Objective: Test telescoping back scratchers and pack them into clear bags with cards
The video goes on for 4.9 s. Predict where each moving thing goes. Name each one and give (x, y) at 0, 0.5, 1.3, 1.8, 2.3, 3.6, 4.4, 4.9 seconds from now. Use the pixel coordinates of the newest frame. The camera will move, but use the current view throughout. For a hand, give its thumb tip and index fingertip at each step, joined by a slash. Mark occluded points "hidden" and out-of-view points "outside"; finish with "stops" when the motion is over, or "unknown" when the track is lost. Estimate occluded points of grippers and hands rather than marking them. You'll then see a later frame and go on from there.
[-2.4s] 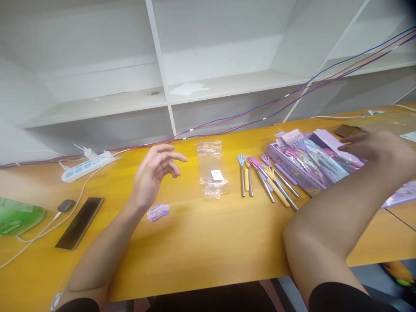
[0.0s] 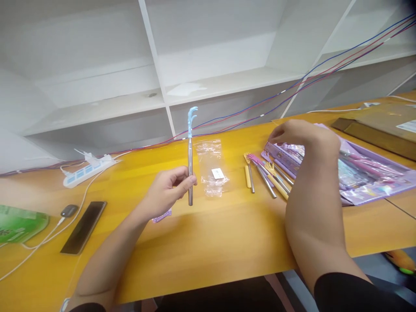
blue telescoping back scratcher: (190, 156) (190, 155) (183, 151) (123, 130) (105, 138) (112, 121) (150, 100) (192, 138)
light blue handle sleeve: hidden hidden (257, 141) (196, 157) (175, 168) (170, 170) (163, 176) (168, 170)
left hand: (197, 177)/(191, 188) (196, 178)/(191, 188) (194, 175)/(191, 183) (157, 152)/(161, 154) (143, 151)/(145, 150) (153, 151)/(157, 151) (164, 153)/(167, 160) (177, 170)/(184, 161)
right hand: (274, 140)/(273, 143) (257, 157)/(261, 155) (262, 137)/(262, 139) (199, 150)/(201, 145) (177, 170)/(171, 176) (170, 170)/(169, 179) (188, 141)/(184, 162) (256, 95)/(239, 98)

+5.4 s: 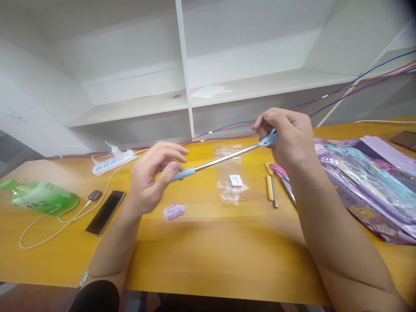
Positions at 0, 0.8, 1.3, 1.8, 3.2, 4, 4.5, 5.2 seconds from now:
blue telescoping back scratcher: (229, 157) (217, 164) (219, 166) (217, 168) (213, 171) (203, 173) (198, 155) (196, 139)
light blue handle sleeve: (183, 174) (175, 179) (178, 180) (182, 181) (184, 180) (182, 178) hidden hidden
left hand: (177, 165)/(188, 165) (164, 161)/(173, 175) (165, 166)/(172, 181) (170, 169)/(176, 184) (172, 169)/(177, 185) (194, 181)/(190, 177) (183, 159)/(183, 158) (160, 145)/(160, 144)
right hand: (262, 115)/(256, 128) (240, 134)/(235, 147) (240, 137)/(234, 150) (235, 143)/(229, 154) (228, 153)/(221, 160) (209, 176)/(211, 168) (214, 155)/(218, 156) (234, 136)/(237, 135)

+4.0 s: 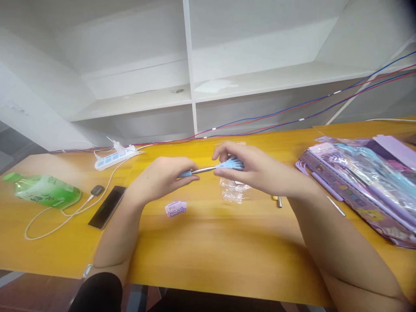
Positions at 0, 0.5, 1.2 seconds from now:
blue telescoping back scratcher: (207, 170) (202, 151) (200, 135)
left hand: (197, 178)/(193, 174) (187, 155)/(187, 154) (163, 140)/(163, 140)
right hand: (214, 173)/(216, 165) (219, 151)/(223, 152) (242, 132)/(245, 130)

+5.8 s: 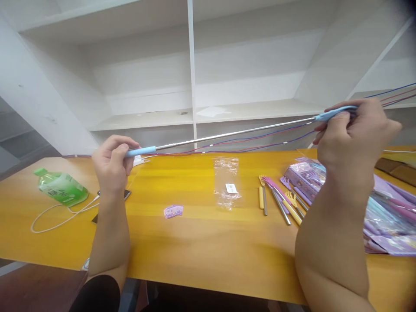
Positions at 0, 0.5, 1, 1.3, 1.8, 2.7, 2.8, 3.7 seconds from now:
blue telescoping back scratcher: (237, 133) (232, 135) (223, 140) (215, 145) (208, 155) (203, 160) (203, 160) (197, 154)
light blue handle sleeve: (140, 152) (152, 150) (160, 155) (164, 158) (184, 164) (186, 163) (188, 163) (169, 156)
left hand: (129, 145)/(137, 147) (143, 144)/(149, 150) unknown

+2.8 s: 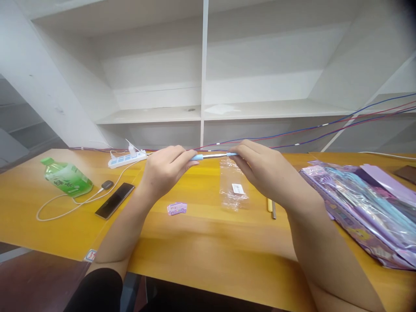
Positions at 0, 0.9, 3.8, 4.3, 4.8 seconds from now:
blue telescoping back scratcher: (213, 156) (207, 149) (255, 125) (252, 124) (240, 124)
light blue handle sleeve: (196, 158) (177, 149) (127, 136) (120, 137) (126, 138)
left hand: (196, 161)/(196, 157) (179, 153)/(172, 147) (107, 123)/(118, 139) (105, 130)/(115, 135) (112, 131)/(121, 137)
right hand: (235, 157)/(230, 160) (248, 148)/(238, 150) unknown

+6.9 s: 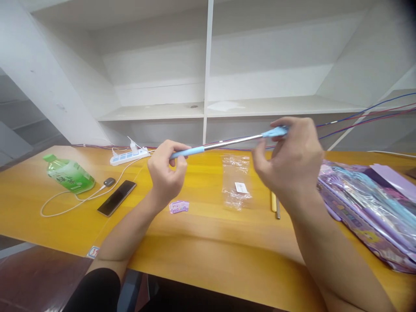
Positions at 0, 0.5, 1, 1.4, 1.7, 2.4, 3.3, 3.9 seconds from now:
blue telescoping back scratcher: (233, 141) (211, 148) (206, 157) (207, 164) (208, 164) (208, 147) (233, 127) (236, 127)
light blue handle sleeve: (188, 153) (183, 149) (193, 160) (157, 169) (157, 167) hidden hidden (105, 135)
left hand: (182, 158)/(192, 155) (173, 152)/(178, 154) (196, 161)/(191, 164) (204, 167)/(196, 169) (205, 167)/(200, 167) (178, 149)/(176, 151) (146, 136)/(144, 138) (143, 134)/(141, 134)
right hand: (257, 144)/(262, 128) (239, 152)/(232, 146) (233, 157)/(230, 156) (223, 166)/(221, 168) (224, 168)/(220, 170) (272, 147)/(254, 149) (326, 121)/(315, 120) (336, 124)/(323, 123)

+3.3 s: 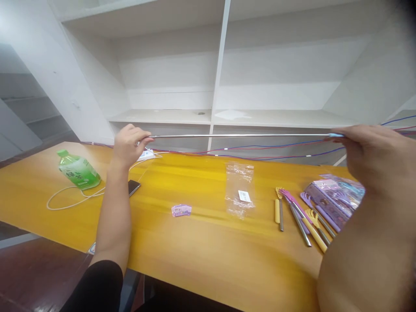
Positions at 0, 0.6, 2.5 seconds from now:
blue telescoping back scratcher: (242, 135) (244, 135) (253, 138)
light blue handle sleeve: hidden (119, 134) (140, 139)
left hand: (157, 138)/(154, 139) (154, 135)/(152, 135) (141, 133)/(136, 138)
right hand: (335, 136)/(324, 134) (345, 140)/(332, 138) (351, 138)/(351, 134)

